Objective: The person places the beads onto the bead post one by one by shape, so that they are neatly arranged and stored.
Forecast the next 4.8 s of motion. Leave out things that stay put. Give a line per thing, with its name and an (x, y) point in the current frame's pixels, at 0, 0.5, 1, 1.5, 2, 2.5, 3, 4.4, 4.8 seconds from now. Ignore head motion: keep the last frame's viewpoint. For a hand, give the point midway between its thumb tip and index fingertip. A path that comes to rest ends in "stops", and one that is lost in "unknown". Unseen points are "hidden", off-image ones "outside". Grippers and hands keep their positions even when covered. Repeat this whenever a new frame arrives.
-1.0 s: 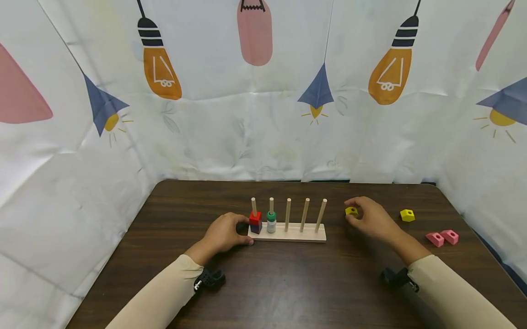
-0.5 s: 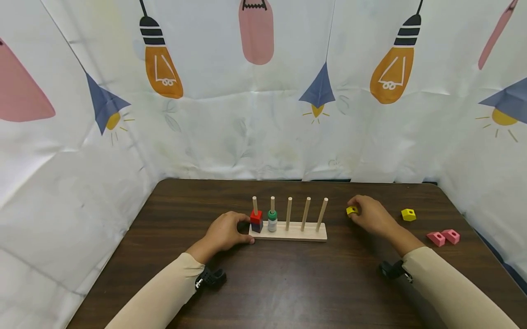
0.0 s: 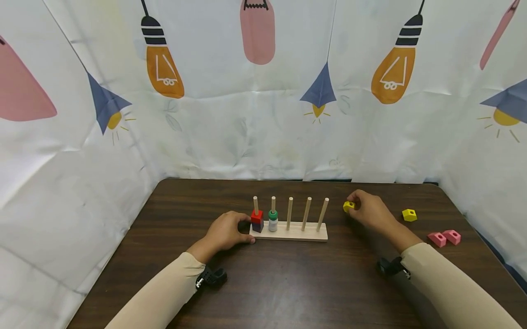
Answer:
yellow wooden bead: (348, 207) (343, 195) (333, 187) (320, 187) (303, 191) (292, 193) (290, 197) (289, 212) (289, 218)
right hand: (343, 207) (337, 196) (326, 189) (313, 190) (295, 193) (284, 196) (280, 200) (288, 201) (284, 212)

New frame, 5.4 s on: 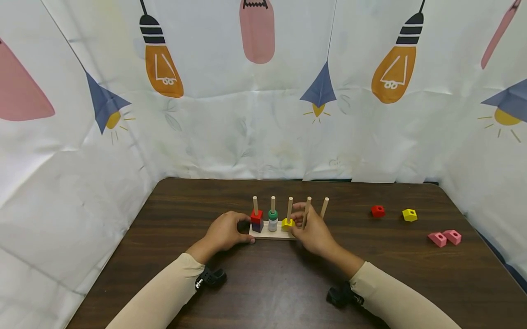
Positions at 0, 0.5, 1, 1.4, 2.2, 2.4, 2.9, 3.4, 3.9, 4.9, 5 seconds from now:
red wooden bead: (378, 211) (378, 211) (378, 211) (378, 211) (378, 211) (378, 211) (376, 211) (368, 205) (354, 190) (319, 186) (316, 187)
right hand: (284, 219) (286, 219) (296, 226) (317, 238) (373, 214) (373, 214) (373, 215) (364, 207) (353, 192) (317, 190) (313, 190)

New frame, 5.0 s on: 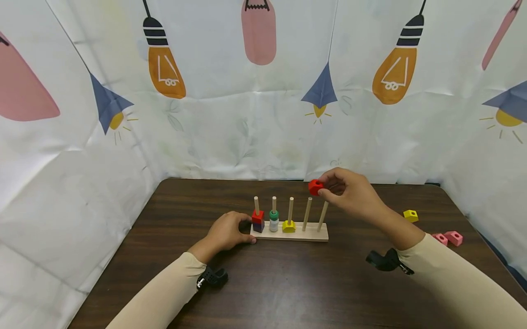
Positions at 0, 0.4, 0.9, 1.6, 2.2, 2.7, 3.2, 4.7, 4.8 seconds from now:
red wooden bead: (316, 187) (303, 190) (294, 193) (291, 199) (291, 205) (291, 210) (290, 215) (289, 221) (289, 221)
right hand: (314, 190) (300, 192) (291, 195) (286, 200) (285, 205) (288, 208) (286, 215) (305, 233) (312, 234)

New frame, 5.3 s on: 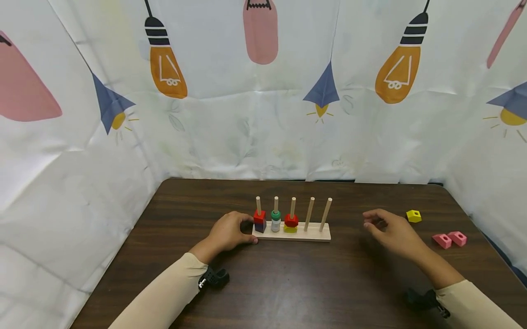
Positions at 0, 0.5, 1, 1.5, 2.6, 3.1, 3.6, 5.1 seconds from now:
yellow wooden bead: (413, 216) (413, 216) (411, 215) (405, 215) (366, 196) (352, 192) (336, 188) (298, 193)
right hand: (359, 222) (396, 208) (404, 215) (405, 216) (363, 196) (348, 192) (331, 189) (292, 192)

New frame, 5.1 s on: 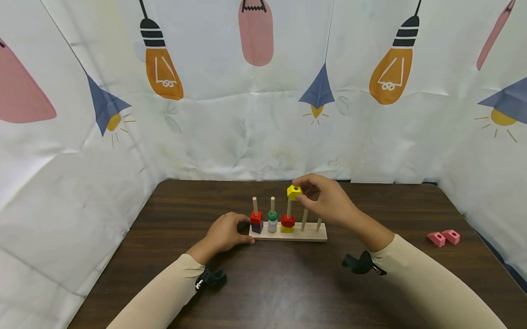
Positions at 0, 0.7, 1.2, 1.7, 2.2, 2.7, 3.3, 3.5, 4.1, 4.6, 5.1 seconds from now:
yellow wooden bead: (294, 193) (290, 198) (289, 203) (289, 207) (289, 212) stops
right hand: (288, 193) (283, 199) (283, 202) (284, 206) (285, 212) (285, 213) (296, 222) (306, 228) (371, 228) (411, 234) (419, 238)

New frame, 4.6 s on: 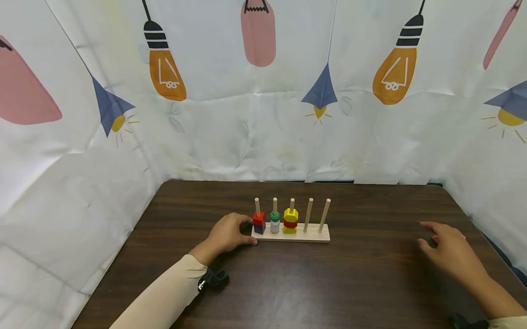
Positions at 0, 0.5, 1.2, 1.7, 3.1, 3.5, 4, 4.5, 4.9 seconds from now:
pink wooden bead: (440, 241) (440, 241) (438, 240) (421, 237) (360, 220) (350, 207) (341, 196) (330, 195) (320, 196)
right hand: (415, 236) (424, 240) (427, 239) (412, 237) (357, 223) (347, 211) (339, 200) (326, 199) (315, 200)

